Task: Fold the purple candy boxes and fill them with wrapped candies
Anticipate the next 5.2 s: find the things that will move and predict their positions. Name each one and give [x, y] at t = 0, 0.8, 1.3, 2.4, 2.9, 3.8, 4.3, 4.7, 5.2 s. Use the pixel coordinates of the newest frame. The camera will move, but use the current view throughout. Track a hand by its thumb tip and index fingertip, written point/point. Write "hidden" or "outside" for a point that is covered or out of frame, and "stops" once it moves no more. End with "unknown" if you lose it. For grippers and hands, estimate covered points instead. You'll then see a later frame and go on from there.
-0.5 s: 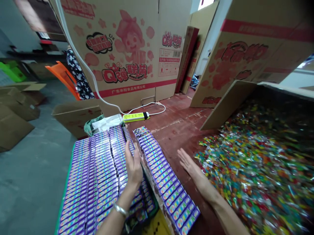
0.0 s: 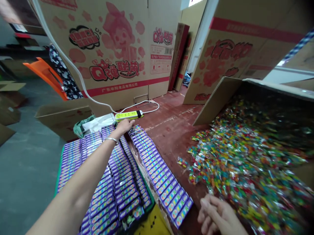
row of filled purple candy boxes: [156, 170] [159, 173] [156, 166] [141, 139] stops
left hand: [135, 123]/[133, 121] [141, 131]/[140, 128] [138, 129]/[137, 125] [161, 145]/[159, 139] outside outside outside outside outside
right hand: [199, 200]/[201, 214] [184, 204]/[187, 215] [178, 198]/[178, 206] [191, 198]/[190, 199] outside outside outside outside outside

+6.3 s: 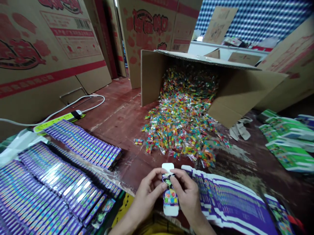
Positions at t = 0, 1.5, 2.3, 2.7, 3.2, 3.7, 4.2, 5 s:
purple candy box: [170, 191] [160, 196] [143, 178] [154, 174] [159, 177] [163, 177] [164, 190] [154, 186]
wrapped colorful candy: hidden hidden [146, 147] [160, 164] hidden hidden hidden hidden
left hand: [168, 185]/[167, 174] [159, 183]/[159, 175] [134, 183]/[136, 175] [150, 185]/[151, 176] [159, 186]/[158, 178] [161, 184]/[155, 164] [162, 188]/[155, 173] [152, 183]/[150, 170]
right hand: [172, 178]/[171, 173] [162, 176]/[163, 181] [152, 149]/[145, 148] [164, 155]/[162, 154] [161, 162]/[155, 161] [168, 171]/[166, 164] [165, 174]/[168, 173] [156, 204]/[153, 170]

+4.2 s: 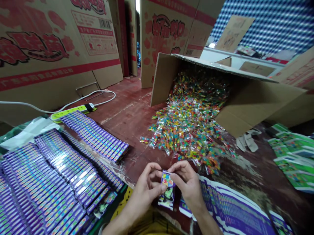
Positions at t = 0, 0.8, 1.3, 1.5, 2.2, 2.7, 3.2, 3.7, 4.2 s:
purple candy box: [167, 189] [157, 184] [136, 168] [136, 155] [126, 155] stops
left hand: [168, 187]/[161, 172] [158, 180]/[157, 168] [125, 165]/[128, 159] [130, 179]/[132, 182] [120, 170]/[122, 173] [118, 166]/[118, 172] [117, 170]/[116, 177] [182, 213]/[179, 207] [191, 205]/[185, 188]
right hand: [172, 173]/[174, 173] [160, 201]/[160, 168] [128, 180]/[134, 150] [123, 166]/[133, 141] [128, 139]/[126, 136] [122, 141]/[121, 138] [126, 139]/[125, 135] [197, 167]/[192, 167] [197, 171]/[196, 176]

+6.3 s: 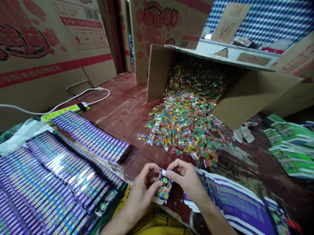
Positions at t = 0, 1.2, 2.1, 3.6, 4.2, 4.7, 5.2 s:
purple candy box: [164, 187] [151, 171] [160, 172] [156, 175] [140, 173] [137, 152] [126, 154]
left hand: [163, 182]/[160, 173] [153, 180]/[154, 171] [160, 178]/[154, 159] [155, 172]/[150, 160] [137, 172]/[131, 163] [127, 181]/[127, 181] [137, 172]/[136, 163]
right hand: [167, 171]/[170, 172] [174, 156]/[176, 157] [167, 163]/[163, 157] [158, 200]/[156, 156] [145, 175]/[144, 170] [138, 154]/[138, 148] [129, 153]/[128, 146]

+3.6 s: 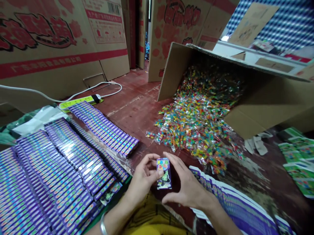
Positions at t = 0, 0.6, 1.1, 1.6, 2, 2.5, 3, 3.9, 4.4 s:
purple candy box: [163, 174] [146, 170] [144, 148] [133, 150] [135, 152] stops
purple candy box: hidden hidden hidden hidden [196, 192] [196, 192] [200, 188] [176, 185] [175, 177]
left hand: [164, 171]/[159, 159] [147, 168]/[140, 159] [136, 176]/[135, 175] [145, 169]/[144, 159] [145, 165]/[139, 152] [169, 193]/[169, 176] [194, 213]/[191, 176] [183, 190]/[186, 188] [175, 178]/[170, 160]
right hand: [165, 199]/[166, 156] [153, 173]/[153, 167] [147, 151]/[147, 144] [139, 149]/[137, 142] [179, 154]/[174, 151] [201, 169]/[195, 168] [202, 169]/[201, 171] [187, 183]/[186, 180] [180, 173]/[181, 161]

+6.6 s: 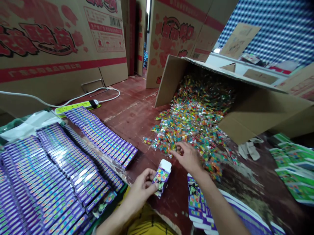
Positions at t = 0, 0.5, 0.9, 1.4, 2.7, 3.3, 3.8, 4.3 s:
purple candy box: [161, 178] [158, 173] [165, 174] [171, 181] [165, 189] [159, 183] [136, 163] [136, 164]
wrapped orange candy: [174, 149] [176, 149] [172, 162] hidden hidden hidden hidden hidden
left hand: [162, 184]/[159, 179] [159, 175]/[159, 175] [163, 178]/[164, 174] [168, 183]/[165, 166] [166, 188]/[162, 172] [158, 185]/[155, 169] [150, 190]/[157, 181] [147, 186]/[154, 177]
right hand: [173, 151]/[174, 147] [179, 148]/[179, 152] [179, 160]/[179, 164] [173, 174]/[171, 166] [171, 206]/[167, 168] [164, 183]/[160, 174] [146, 161]/[143, 159] [148, 163]/[146, 160]

